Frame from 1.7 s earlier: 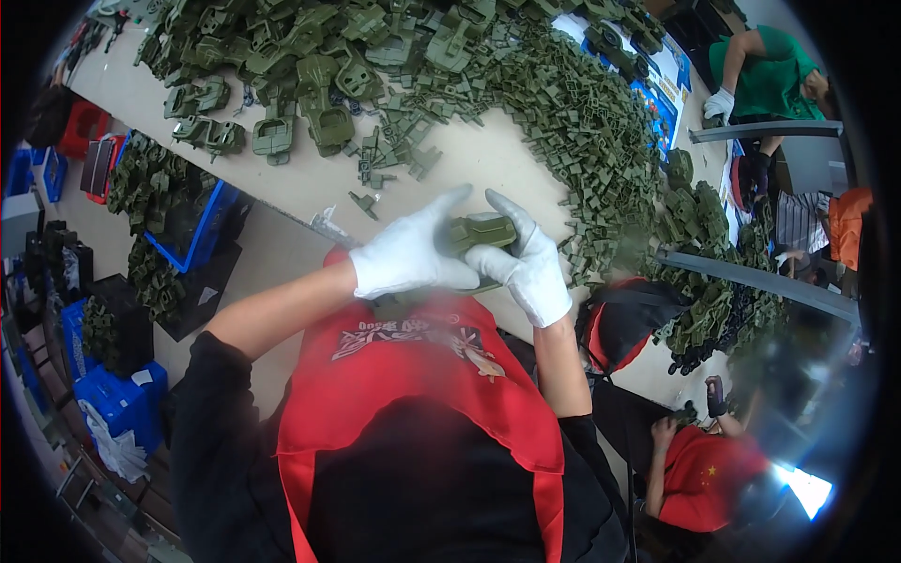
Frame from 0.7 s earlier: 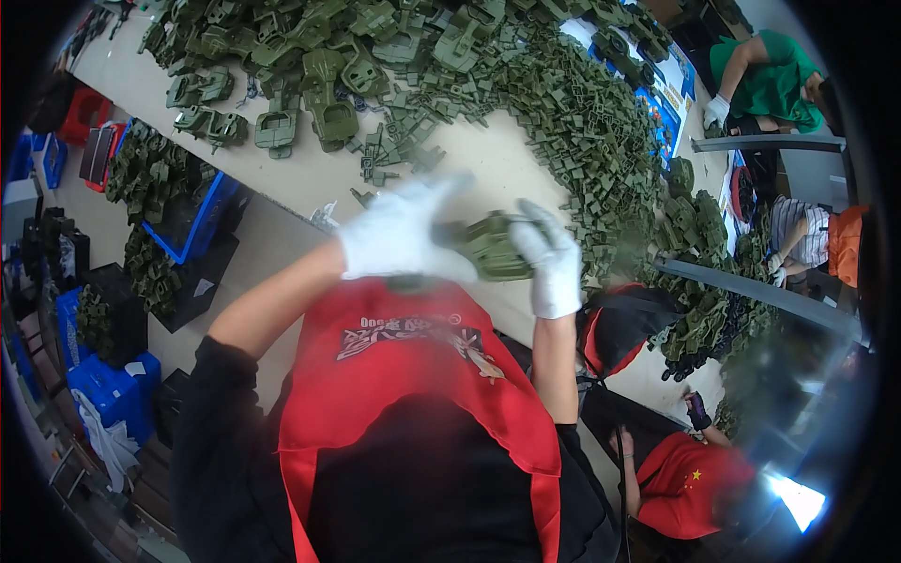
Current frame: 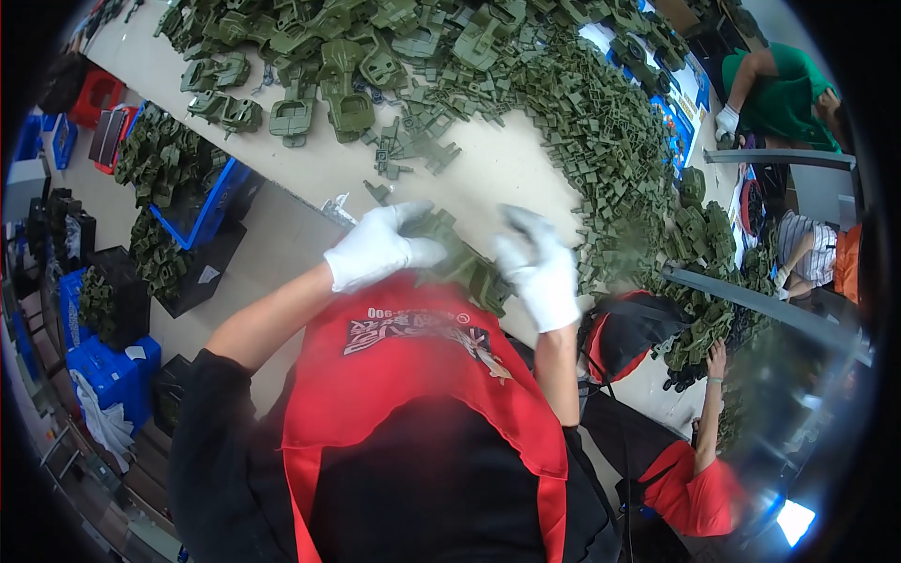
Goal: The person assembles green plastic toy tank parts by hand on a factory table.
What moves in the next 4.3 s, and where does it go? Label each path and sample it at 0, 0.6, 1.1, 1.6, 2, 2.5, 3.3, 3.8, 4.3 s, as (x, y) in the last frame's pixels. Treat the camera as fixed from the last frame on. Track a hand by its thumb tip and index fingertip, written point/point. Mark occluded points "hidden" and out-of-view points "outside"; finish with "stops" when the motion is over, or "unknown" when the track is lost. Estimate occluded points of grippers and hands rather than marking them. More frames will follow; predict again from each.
green plastic toy vehicle body: (459, 258) (438, 259) (456, 238) (715, 224) hidden hidden hidden hidden hidden
green toy vehicle upper shell: (225, 111) (225, 111) (225, 111) (225, 111) (225, 111) (218, 117) (506, 178) (465, 203) (462, 201)
left hand: (437, 253)/(427, 210) (444, 279)/(442, 232) (458, 256)/(473, 201) (435, 171)/(423, 138) (357, 153)/(337, 142) (233, 111)/(230, 112) (497, 245)/(469, 151) (406, 170)/(450, 174) (450, 200)/(457, 191)
right hand: (499, 242)/(511, 209) (448, 270)/(446, 239) (434, 292)/(461, 241) (741, 227)/(733, 216) (757, 250)/(752, 241) (535, 178)/(531, 169) (485, 235)/(498, 193) (532, 174)/(542, 160) (547, 153)/(549, 153)

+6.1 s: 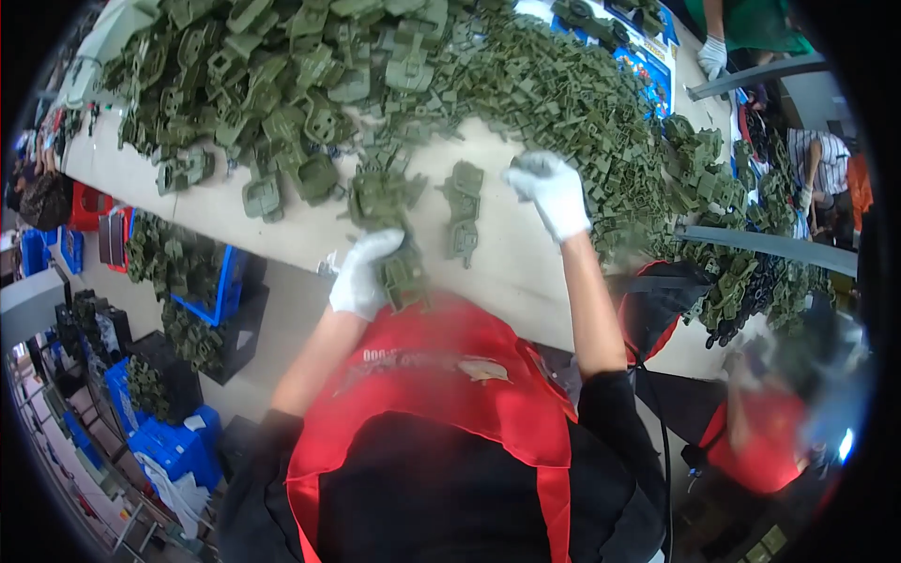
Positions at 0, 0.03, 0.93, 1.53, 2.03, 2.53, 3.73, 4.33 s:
green toy vehicle upper shell: (390, 236) (391, 239) (405, 272) (408, 258) (400, 234) (406, 233) (458, 300) (460, 277)
green toy vehicle chassis: (462, 210) (462, 210) (462, 210) (462, 210) (469, 229) (429, 238) (467, 293) (457, 265)
small green plastic fitting: (525, 166) (509, 182) (445, 311) hidden hidden hidden hidden hidden
left hand: (398, 236)/(413, 231) (398, 233)/(412, 230) (424, 287)/(428, 278) (422, 261)/(424, 244) (376, 234)/(399, 204) (441, 250)/(435, 202) (459, 341)/(449, 277) (423, 301)/(400, 230)
right hand: (510, 170)/(523, 159) (505, 192)/(512, 179) (445, 319)/(461, 307) (454, 257)/(458, 252) (479, 215)/(480, 190) (439, 226)/(440, 191) (467, 335)/(464, 260) (538, 265)/(536, 236)

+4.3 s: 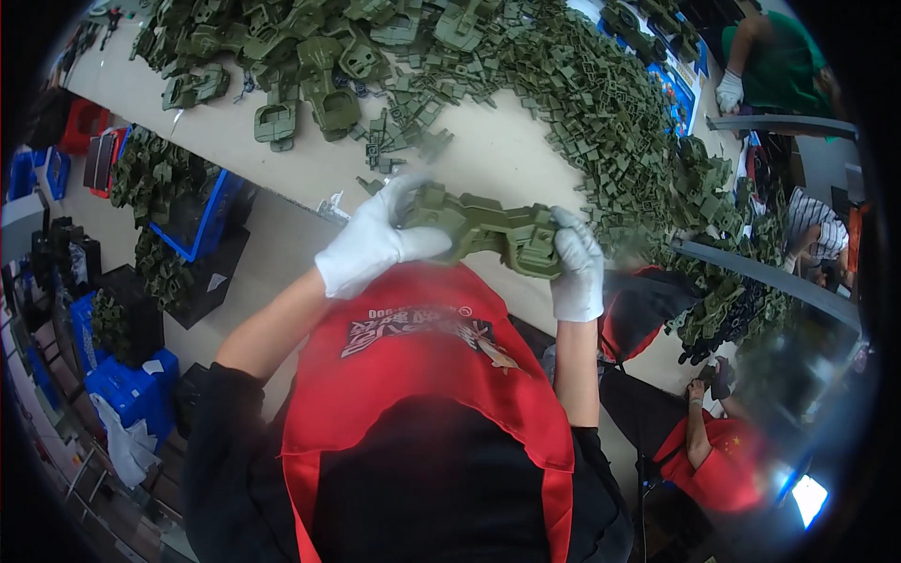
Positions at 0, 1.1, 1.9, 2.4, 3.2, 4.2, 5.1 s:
green toy vehicle upper shell: (481, 232) (475, 250) (742, 208) hidden hidden hidden hidden
green toy vehicle chassis: (481, 220) (473, 238) (742, 208) hidden hidden hidden hidden
green toy vehicle upper shell: hidden hidden hidden outside (442, 83) (427, 185) (453, 179)
green toy vehicle chassis: hidden hidden hidden hidden (451, 118) (500, 196) (522, 159)
left hand: (446, 247)/(428, 174) (462, 266)/(457, 207) (456, 91)/(418, 51) outside (470, 121)/(437, 82) (428, 230)/(433, 160) (466, 159)/(474, 146)
right hand: (558, 235)/(558, 209) (469, 278)/(477, 210) (756, 222)/(748, 208) (623, 154)/(616, 148) (494, 208)/(542, 159) (492, 227)/(500, 177) (595, 121)/(601, 110)

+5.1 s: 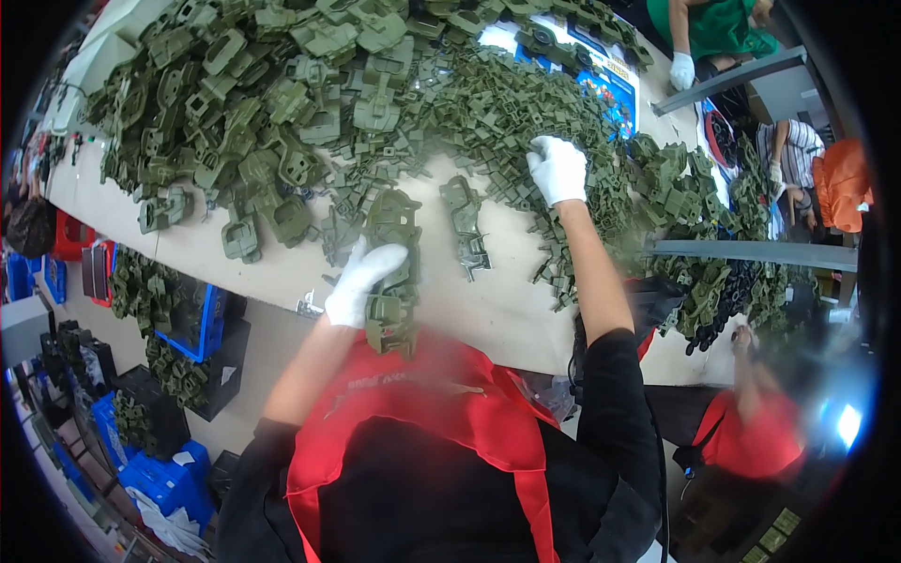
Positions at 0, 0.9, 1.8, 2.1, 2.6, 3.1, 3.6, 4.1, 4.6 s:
green toy vehicle upper shell: (393, 270) (416, 292) (419, 297) (415, 281) (387, 305) (388, 312) (379, 299) (362, 276) (381, 274)
small green plastic fitting: (536, 148) (438, 256) hidden hidden hidden hidden hidden hidden hidden
small green plastic fitting: hidden hidden hidden (552, 258) (429, 338) (425, 343) (418, 324) hidden hidden
left hand: (396, 253)/(408, 230) (434, 295)/(415, 253) (426, 285)/(421, 250) (421, 293)/(428, 273) (402, 306)/(391, 291) (404, 318)/(410, 316) (397, 312)/(409, 302) (362, 264)/(363, 245) (345, 263)/(385, 245)
right hand: (532, 157)/(535, 143) (447, 261)/(460, 261) (464, 256)/(476, 250) (544, 264)/(551, 258) (432, 351)/(438, 335) (427, 351)/(435, 342) (421, 327)/(428, 324) (463, 236)/(482, 233) (469, 229)/(474, 216)

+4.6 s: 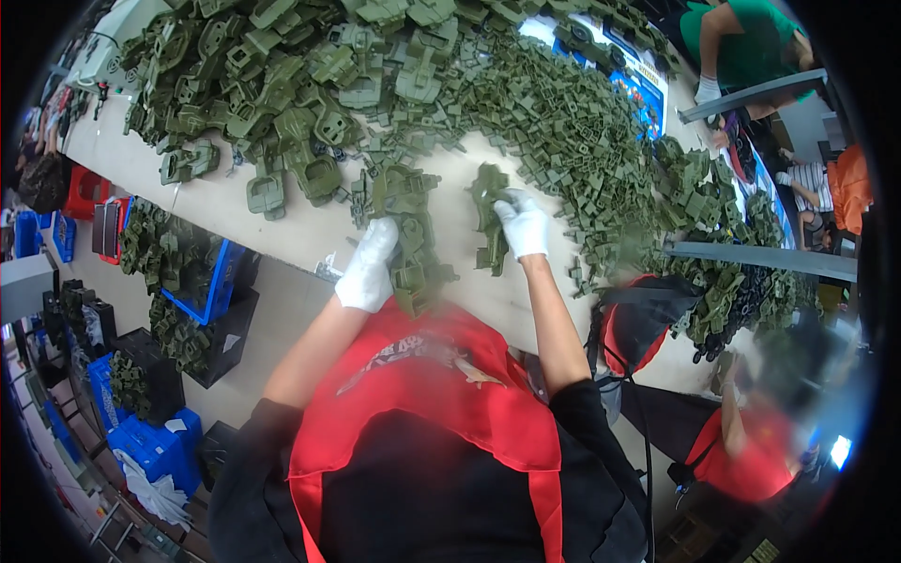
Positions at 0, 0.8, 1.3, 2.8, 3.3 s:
green toy vehicle upper shell: (410, 236) (416, 223) (439, 253) (433, 311) (438, 315)
green toy vehicle chassis: (490, 217) (427, 217) (443, 245) (434, 304) (436, 310)
left hand: (375, 219)/(414, 210) (420, 216)/(436, 191) (421, 325)/(420, 299) (434, 332)/(423, 291) (443, 338)/(433, 289)
right hand: (496, 207)/(502, 195) (450, 209)/(450, 175) (475, 272)/(483, 236) (437, 319)/(438, 282) (445, 323)/(436, 287)

